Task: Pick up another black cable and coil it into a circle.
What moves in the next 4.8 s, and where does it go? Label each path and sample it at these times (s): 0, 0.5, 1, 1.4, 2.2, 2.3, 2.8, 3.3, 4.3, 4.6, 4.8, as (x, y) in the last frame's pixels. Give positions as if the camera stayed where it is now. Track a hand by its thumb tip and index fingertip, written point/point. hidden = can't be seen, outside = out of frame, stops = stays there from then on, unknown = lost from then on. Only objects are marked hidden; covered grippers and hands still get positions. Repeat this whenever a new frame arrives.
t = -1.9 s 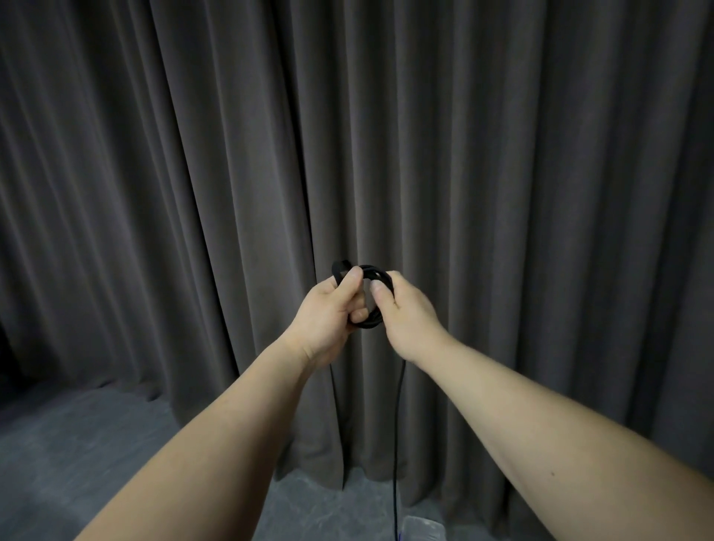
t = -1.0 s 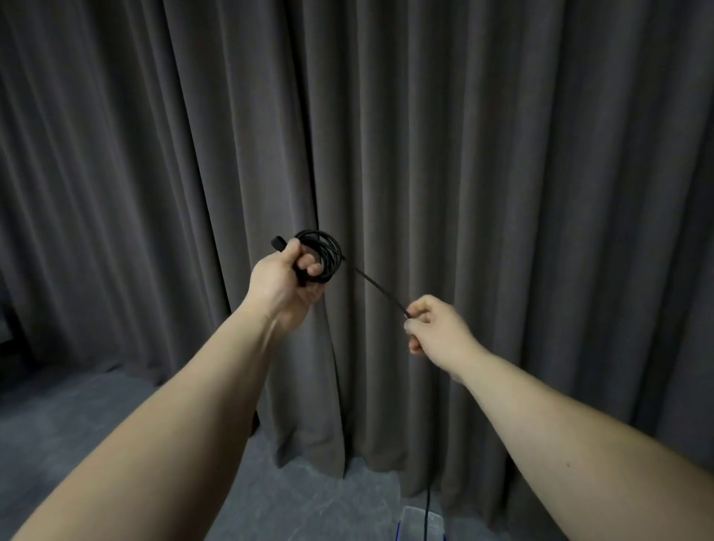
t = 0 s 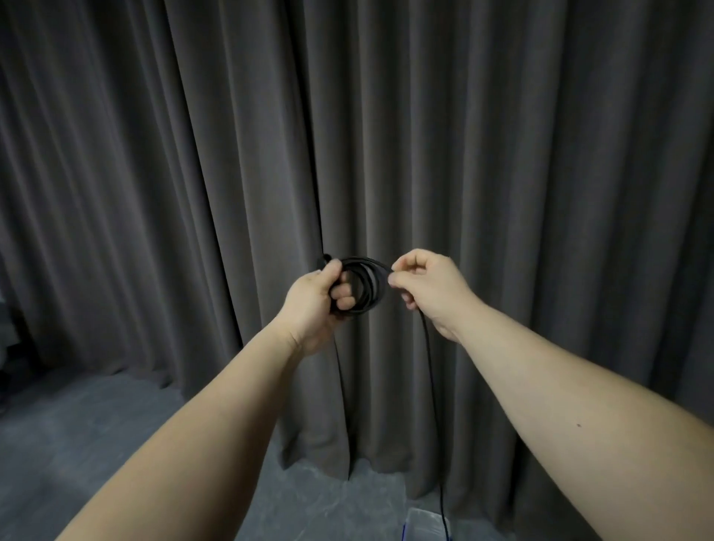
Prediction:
black cable with strap: (357, 286) (333, 269) (360, 300) (369, 303) (368, 287) (369, 287) (379, 279) (386, 277) (387, 283) (351, 265) (332, 255)
left hand: (339, 261)/(343, 277) (313, 250)/(319, 265) (348, 267)/(361, 293) (356, 266)/(351, 292) (354, 249)/(358, 281) (356, 245)/(360, 279) (379, 272)/(382, 279) (370, 257)/(387, 270) (372, 258)/(387, 272) (332, 245)/(342, 255) (312, 238)/(321, 249)
right hand: (389, 279)/(392, 275) (368, 309)/(357, 308) (352, 284)/(374, 278) (379, 267)/(384, 267) (371, 268)/(366, 251) (370, 270)/(366, 268) (392, 260)/(384, 267) (397, 265)/(385, 266) (394, 262)/(378, 257) (397, 302)/(397, 288) (400, 304)/(391, 305)

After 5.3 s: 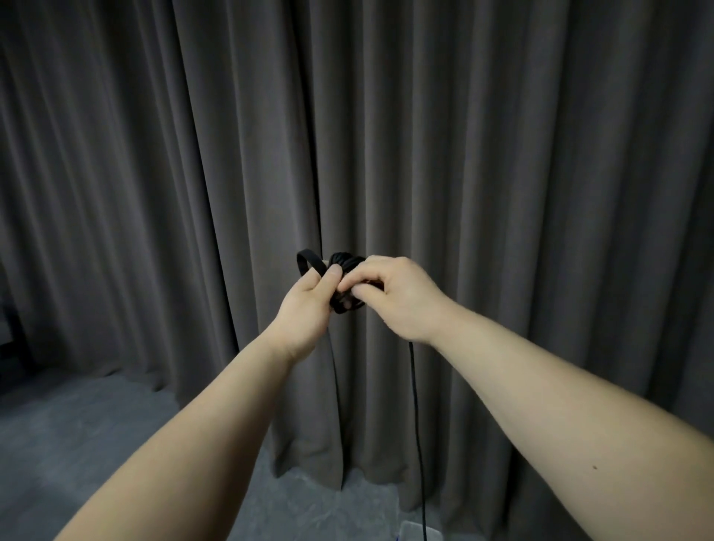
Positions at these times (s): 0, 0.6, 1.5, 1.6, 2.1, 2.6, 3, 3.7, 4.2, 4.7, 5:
black cable with strap: (346, 281) (368, 302) (330, 290) (338, 295) (366, 317) (378, 311) (386, 317) (390, 301) (396, 308) (403, 303) (401, 305)
left hand: (346, 263)/(357, 281) (363, 285)/(355, 310) (320, 277)/(324, 297) (331, 279)/(343, 291) (353, 285)/(360, 314) (368, 291)/(364, 312) (388, 287)/(384, 323) (388, 291)/(397, 291) (395, 290)/(394, 297) (404, 275)/(405, 293) (402, 282)/(386, 298)
right hand: (354, 284)/(337, 287) (379, 272)/(379, 271) (351, 317)/(330, 316) (346, 311)/(331, 306) (358, 296)/(360, 298) (389, 277)/(377, 278) (393, 274)/(396, 304) (417, 261)/(396, 289) (403, 267)/(408, 300) (418, 259)/(410, 291) (418, 263)/(403, 291)

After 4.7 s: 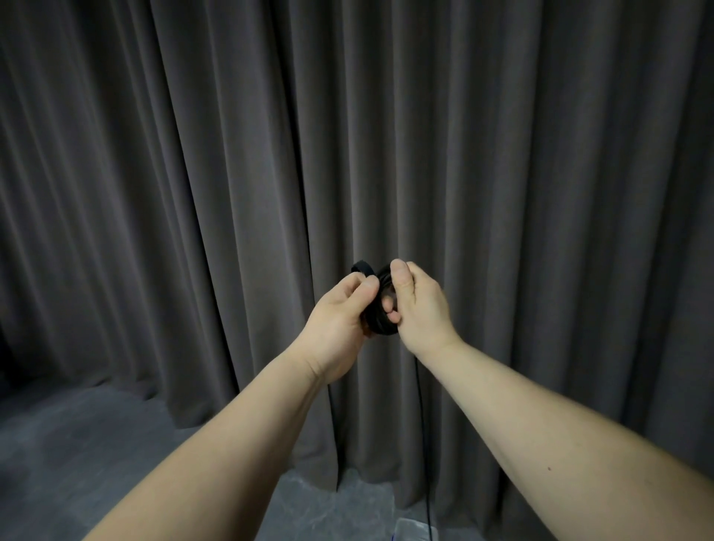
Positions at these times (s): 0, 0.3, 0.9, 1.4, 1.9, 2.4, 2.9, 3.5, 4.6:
black cable with strap: (380, 301) (379, 304) (321, 273) (352, 311) (364, 309) (328, 286) (339, 303) (371, 318) (376, 318)
left hand: (380, 274)/(381, 291) (377, 281)/(362, 298) (298, 251)/(300, 265) (335, 284)/(339, 296) (353, 286)/(340, 300) (310, 269)/(303, 278) (333, 287)/(330, 291) (365, 281)/(356, 299) (380, 299)/(383, 302)
right hand: (394, 258)/(388, 290) (395, 262)/(381, 290) (374, 322)/(368, 324) (348, 295)/(359, 291) (369, 282)/(375, 276) (387, 326)/(364, 312) (342, 309)/(343, 301) (355, 301)/(386, 299) (384, 282)/(388, 308)

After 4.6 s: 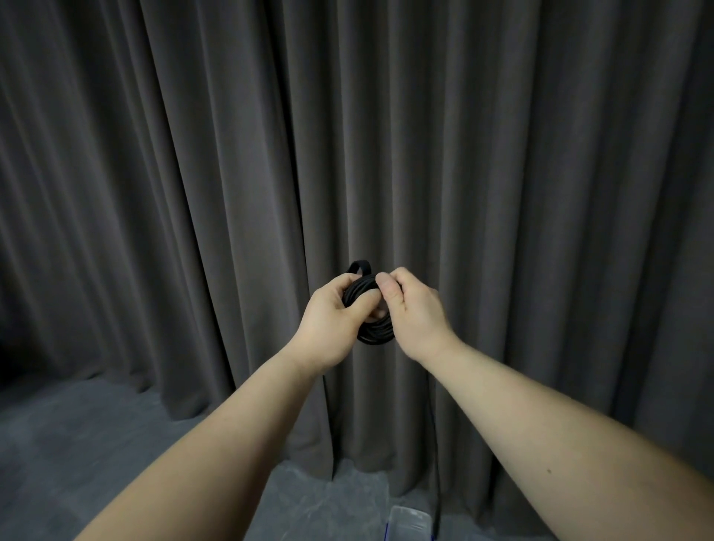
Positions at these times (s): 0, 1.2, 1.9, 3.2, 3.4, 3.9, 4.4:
black cable with strap: (370, 310) (373, 293) (381, 295) (334, 289) (339, 295) (352, 291) (371, 300)
left hand: (374, 291)/(378, 294) (380, 289)/(382, 276) (373, 266)/(395, 274) (329, 282)/(328, 275) (338, 283)/(338, 281) (337, 273)/(336, 275) (360, 276)/(361, 282)
right hand: (379, 273)/(383, 300) (392, 259)/(379, 266) (395, 257)/(394, 281) (366, 311)/(343, 308) (347, 297)/(350, 293) (381, 288)/(383, 285) (377, 277)/(382, 285)

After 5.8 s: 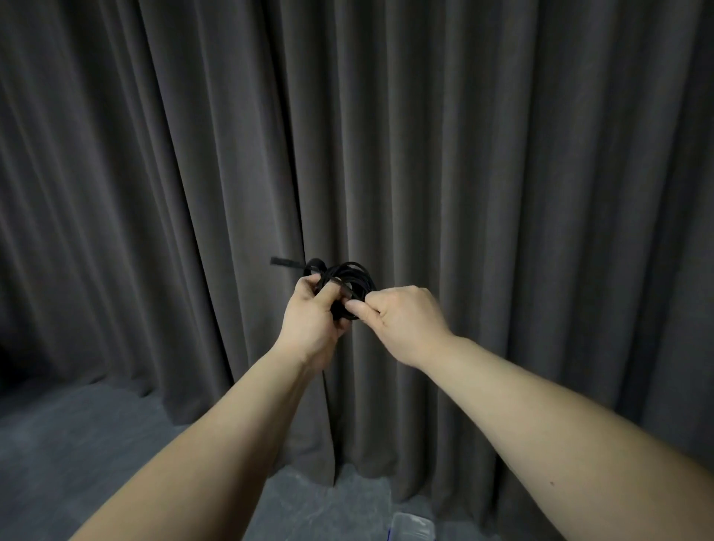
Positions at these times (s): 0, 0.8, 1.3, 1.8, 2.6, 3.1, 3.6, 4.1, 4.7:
black cable with strap: (348, 290) (354, 300) (352, 292) (354, 302) (370, 316) (384, 315) (388, 313) (379, 317) (367, 320)
left hand: (339, 285)/(332, 280) (340, 283)/(335, 289) (345, 281)/(339, 275) (343, 288)/(340, 287) (366, 298)/(362, 299) (377, 293)/(380, 288) (370, 286)/(384, 288) (361, 278)/(374, 288) (350, 277)/(352, 295)
right hand: (345, 299)/(386, 320) (351, 318)/(376, 330) (358, 307)/(371, 327) (371, 300)/(377, 288) (370, 290)/(368, 259) (388, 297)/(387, 272) (390, 294)/(385, 274) (376, 299)/(375, 277) (399, 267)/(379, 264)

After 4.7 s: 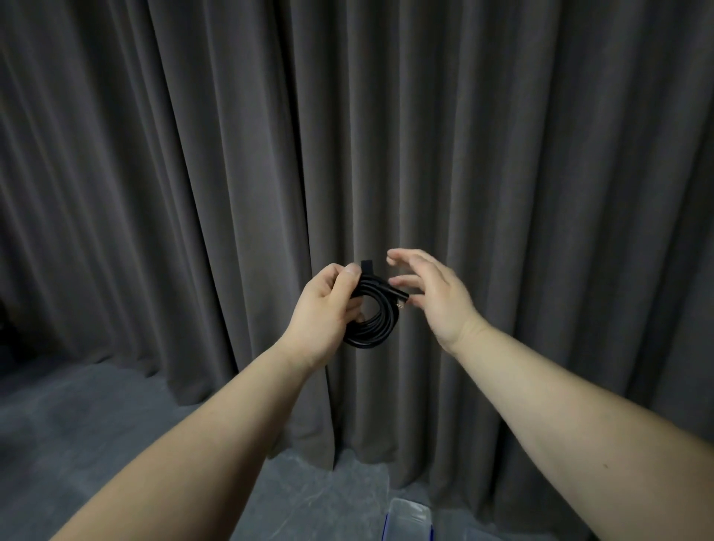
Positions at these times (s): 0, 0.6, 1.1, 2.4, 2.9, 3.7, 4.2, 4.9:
black cable with strap: (370, 311) (373, 315) (367, 314) (358, 313) (350, 304) (374, 308) (356, 296) (351, 287)
left hand: (354, 265)/(356, 284) (361, 266)/(366, 287) (352, 270)/(360, 287) (346, 268)/(350, 287) (337, 262)/(341, 279) (376, 281)/(373, 275) (350, 261)/(352, 270) (340, 255)/(345, 262)
right hand: (407, 256)/(385, 252) (373, 281)/(367, 290) (374, 320)/(362, 287) (370, 300)/(349, 283) (349, 298)/(347, 300) (369, 266)/(375, 269) (358, 291)/(363, 268) (367, 278)/(359, 255)

